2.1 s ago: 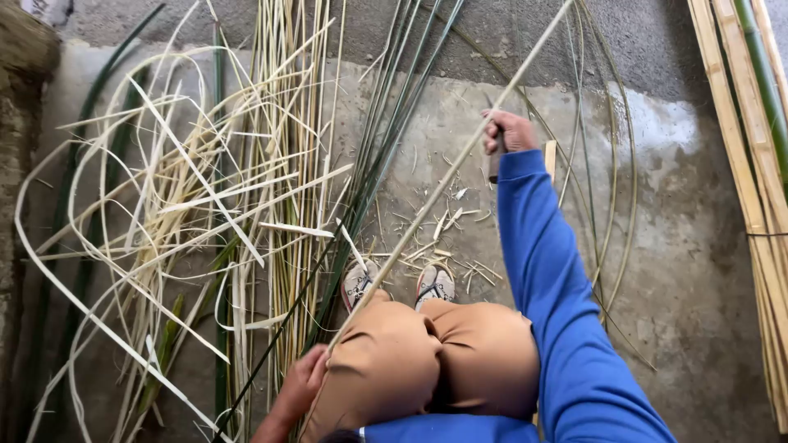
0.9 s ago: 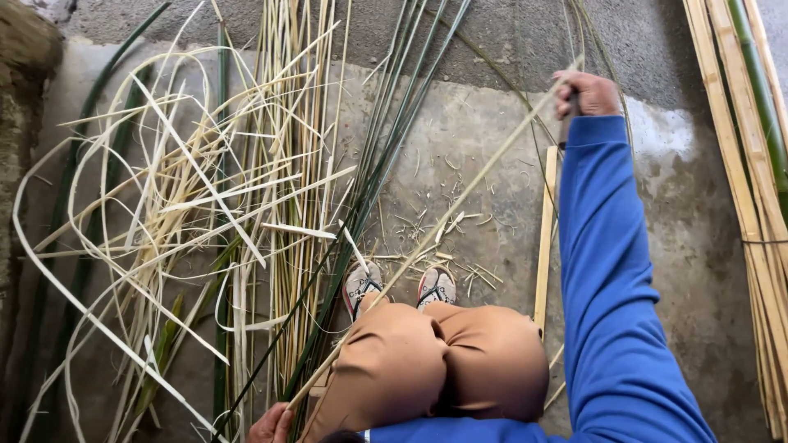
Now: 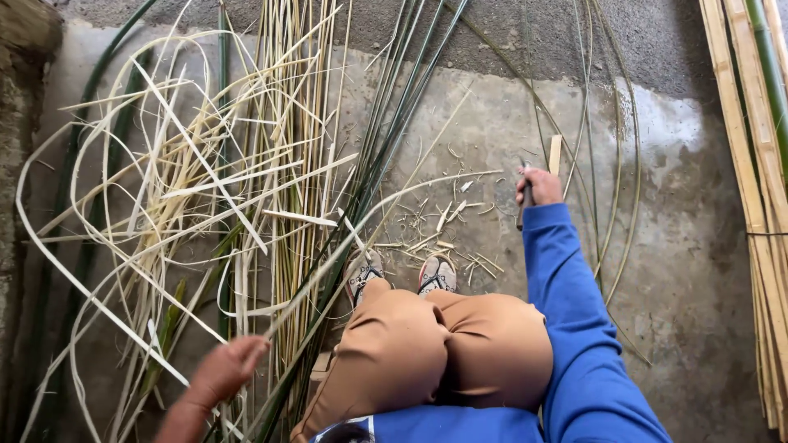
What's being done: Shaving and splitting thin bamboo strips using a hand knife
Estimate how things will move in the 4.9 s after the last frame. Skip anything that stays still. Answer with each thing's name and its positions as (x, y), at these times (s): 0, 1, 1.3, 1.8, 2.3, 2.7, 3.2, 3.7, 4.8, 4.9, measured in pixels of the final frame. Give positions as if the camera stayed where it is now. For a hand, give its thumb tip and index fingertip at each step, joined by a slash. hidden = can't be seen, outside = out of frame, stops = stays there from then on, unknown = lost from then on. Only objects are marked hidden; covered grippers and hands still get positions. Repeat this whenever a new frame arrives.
hand knife with dark wooden handle: (524, 194) hidden hidden hidden (468, 255) (500, 169) (460, 214) (432, 253) (493, 156) (487, 159)
green-skinned bamboo strip: (379, 228) (386, 216) (383, 222) (384, 236) (417, 251) (405, 257) (396, 257) (405, 223) (398, 262) (394, 265)
left hand: (260, 349)/(267, 349) (392, 240)/(381, 224) (376, 233)/(372, 228) (381, 245)/(383, 238) (396, 283)/(394, 274) (369, 312)/(368, 307) (383, 280)/(381, 278) (418, 229)/(411, 232) (380, 291)/(386, 301) (373, 299)/(378, 308)
right hand: (528, 172)/(520, 171) (453, 269)/(453, 269) (447, 269)/(444, 272) (446, 271)/(444, 276) (465, 233)/(464, 243) (514, 127)/(505, 146) (450, 189)/(449, 175) (413, 238)/(409, 209) (490, 134)/(488, 133) (482, 139)/(482, 138)

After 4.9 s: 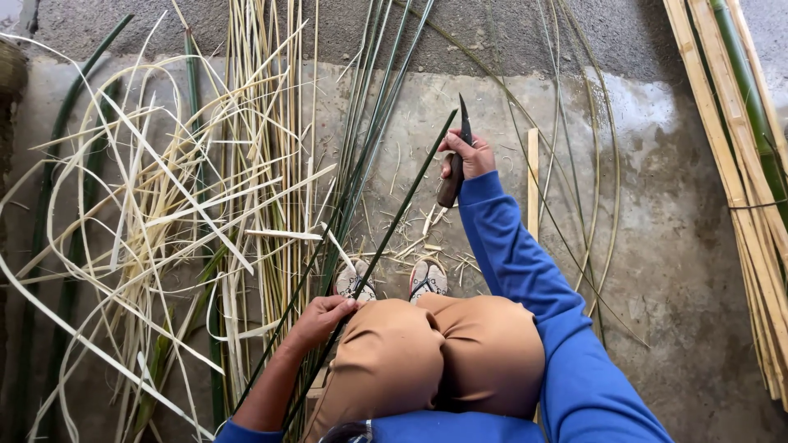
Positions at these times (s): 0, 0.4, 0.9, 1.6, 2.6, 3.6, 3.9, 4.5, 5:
hand knife with dark wooden handle: (458, 154) (433, 173) (449, 185) (431, 233) (444, 231) (435, 231) (446, 214) (496, 185) (439, 225)
green-skinned bamboo strip: (373, 265) (353, 278) (382, 215) (396, 222) (397, 229) (399, 216) (400, 221) (389, 240) (394, 218)
left hand: (356, 301)/(362, 309) (336, 322)/(339, 308) (385, 216)/(386, 213) (391, 231)/(398, 230) (393, 239)/(398, 233) (401, 219)/(402, 223) (403, 226)/(404, 230) (388, 249)/(388, 252) (390, 229)/(394, 221)
right hand: (450, 135)/(451, 134) (422, 157)/(418, 153) (460, 152)/(442, 156) (415, 210)/(409, 205) (430, 209)/(417, 194) (420, 209)/(409, 201) (432, 189)/(423, 178) (499, 151)/(490, 148) (428, 201)/(411, 188)

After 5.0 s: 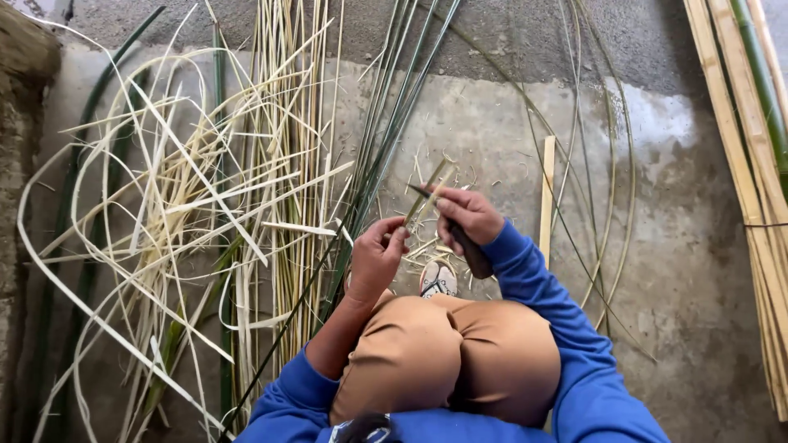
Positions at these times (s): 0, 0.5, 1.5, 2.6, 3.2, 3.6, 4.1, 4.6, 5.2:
hand knife with dark wooden handle: (453, 228) (464, 223) (476, 215) (464, 292) (508, 231) (468, 272) (438, 242) (438, 227) (507, 169)
green-skinned bamboo strip: (409, 219) (416, 224) (409, 213) (432, 272) (421, 270) (423, 245) (407, 225) (406, 218) (407, 230)
left hand: (405, 230)/(408, 223) (415, 229)/(420, 232) (406, 221)/(410, 217) (427, 265)/(427, 273) (415, 270)/(415, 277) (418, 243)/(421, 249) (403, 221)/(406, 228) (402, 214)/(406, 222) (401, 230)/(404, 235)
right hand: (444, 203)/(426, 190) (455, 195)/(443, 183) (475, 185)/(465, 187) (450, 271)/(436, 256) (502, 205)/(491, 194) (452, 256)/(435, 234) (425, 227)/(411, 222) (426, 214)/(414, 207) (501, 143)/(489, 131)

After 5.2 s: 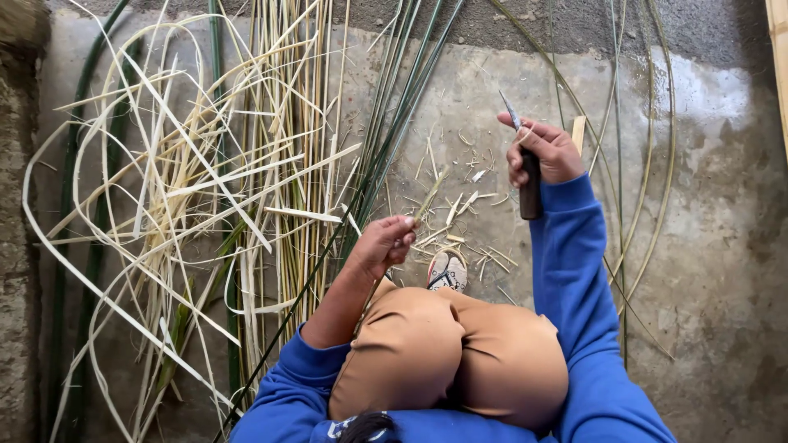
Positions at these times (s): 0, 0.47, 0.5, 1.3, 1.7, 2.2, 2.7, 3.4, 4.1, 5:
hand knife with dark wooden handle: (526, 158) (448, 224) (448, 224) (464, 218) (522, 196) (459, 221) (478, 200) (487, 214) (464, 225) (485, 222)
green-skinned bamboo strip: (416, 219) (422, 201) (422, 200) (430, 205) (426, 209) (430, 204) (434, 209) stops
left hand: (409, 219)/(412, 223) (419, 203)/(421, 204) (419, 203)/(420, 204) (425, 208)/(428, 205) (423, 210)/(424, 207) (424, 209)/(427, 207) (428, 213)/(431, 212) (427, 212)/(433, 211) (437, 206)/(443, 209) (433, 213)/(439, 214)
right hand: (520, 129)/(508, 116) (436, 208)/(423, 188) (436, 209)/(422, 189) (454, 198)/(446, 180) (516, 165)/(515, 141) (449, 202)/(437, 191) (469, 182)/(458, 170) (477, 192)/(467, 169) (455, 206)/(449, 195) (474, 201)/(466, 178)

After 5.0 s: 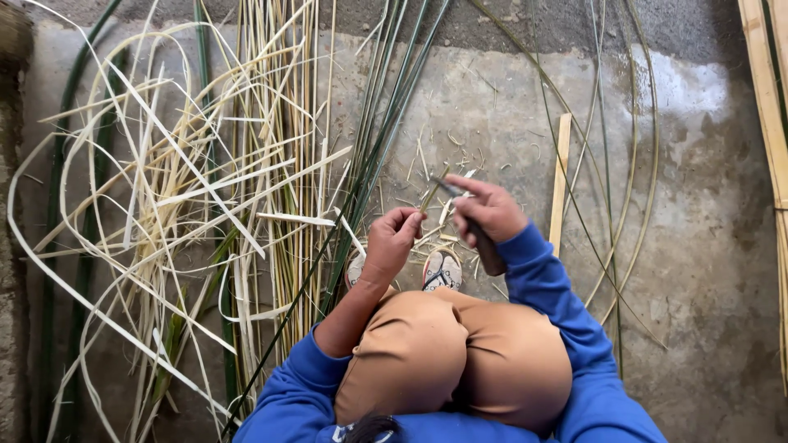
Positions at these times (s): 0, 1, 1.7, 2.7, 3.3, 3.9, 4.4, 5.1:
hand knife with dark wooden handle: (472, 221) (491, 209) (482, 228) (477, 243) (492, 222) (461, 237) (465, 237) (466, 232)
green-skinned bamboo strip: (421, 210) (427, 181) (442, 199) (437, 225) (411, 217) (428, 224) (425, 231) (429, 209)
left hand: (419, 215)/(426, 216) (426, 178)/(436, 168) (449, 196)/(449, 196) (435, 225)/(440, 219) (403, 216)/(409, 209) (422, 219)/(429, 214) (424, 228)/(429, 224) (430, 205)/(433, 206)
right hand: (459, 201)/(450, 179) (489, 180)/(474, 167) (476, 206)/(461, 181) (468, 224)/(449, 193) (487, 202)/(475, 171) (448, 221)/(423, 192) (449, 225)/(420, 195) (454, 210)/(436, 186)

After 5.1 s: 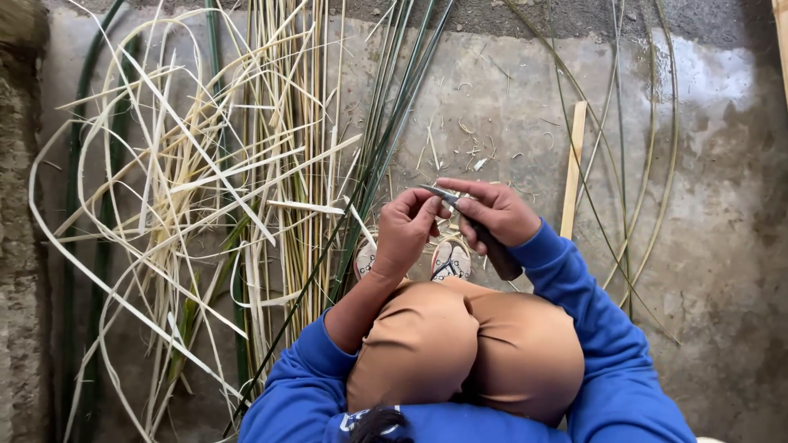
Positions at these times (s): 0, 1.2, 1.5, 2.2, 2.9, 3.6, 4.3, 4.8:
hand knife with dark wooden handle: (475, 225) (511, 204) (486, 253) (473, 249) (492, 204) (484, 154) (500, 155) (497, 166)
green-skinned bamboo strip: (437, 202) (425, 192) (377, 220) (403, 195) (420, 210) (450, 178) (444, 203) (450, 195)
left hand: (439, 198)/(441, 199) (425, 197)/(428, 186) (380, 222)/(376, 213) (400, 201)/(413, 173) (442, 165)/(450, 141) (466, 163)/(468, 146) (467, 172)/(472, 154) (460, 184)/(468, 168)
right hand: (463, 203)/(445, 179) (508, 175)/(498, 168) (479, 235)/(468, 234) (465, 231)/(456, 241) (487, 194)/(484, 197) (477, 148)/(483, 172) (474, 162)/(493, 167) (472, 173)/(500, 177)

